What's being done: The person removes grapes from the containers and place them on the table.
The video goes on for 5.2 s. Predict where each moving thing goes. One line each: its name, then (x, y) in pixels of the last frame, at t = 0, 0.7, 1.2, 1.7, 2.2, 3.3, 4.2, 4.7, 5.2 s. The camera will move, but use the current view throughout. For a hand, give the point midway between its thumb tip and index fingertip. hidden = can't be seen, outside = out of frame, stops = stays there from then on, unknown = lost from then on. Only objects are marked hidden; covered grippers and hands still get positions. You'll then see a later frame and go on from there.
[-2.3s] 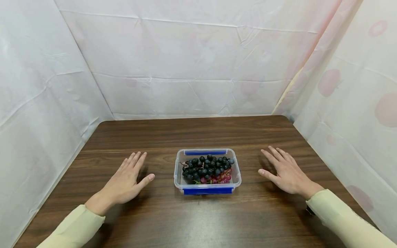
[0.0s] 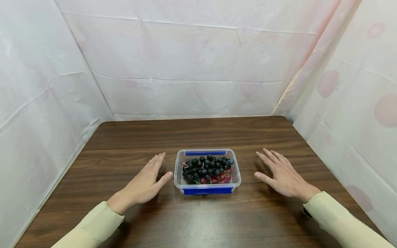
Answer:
left hand: (166, 164) (172, 162) (174, 158) stops

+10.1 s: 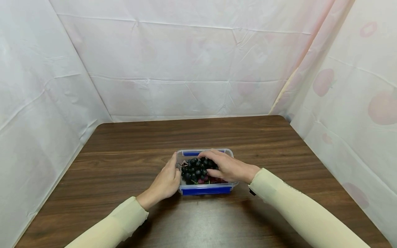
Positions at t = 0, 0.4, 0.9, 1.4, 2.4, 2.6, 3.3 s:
bunch of black grapes: (208, 164) (208, 164) (208, 164) (209, 162) (212, 157) (213, 155) (216, 148)
right hand: (201, 165) (201, 165) (202, 166) (203, 164) (209, 157) (210, 155) (216, 147)

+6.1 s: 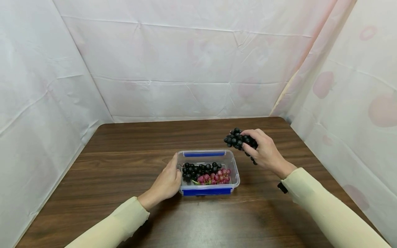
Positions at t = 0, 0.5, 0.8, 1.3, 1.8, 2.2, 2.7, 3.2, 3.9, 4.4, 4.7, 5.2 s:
bunch of black grapes: (242, 142) (246, 143) (249, 143) (251, 145) (251, 147) (251, 149) (250, 153) (250, 155) stops
right hand: (242, 140) (246, 141) (248, 141) (250, 142) (250, 144) (249, 146) (247, 149) (246, 152) (246, 154) stops

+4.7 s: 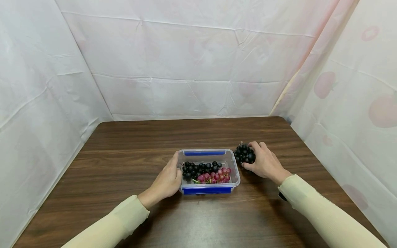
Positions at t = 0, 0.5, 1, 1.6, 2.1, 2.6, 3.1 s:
right hand: (246, 155) (246, 156) (246, 153) (238, 153) (233, 157) (230, 158) (227, 160)

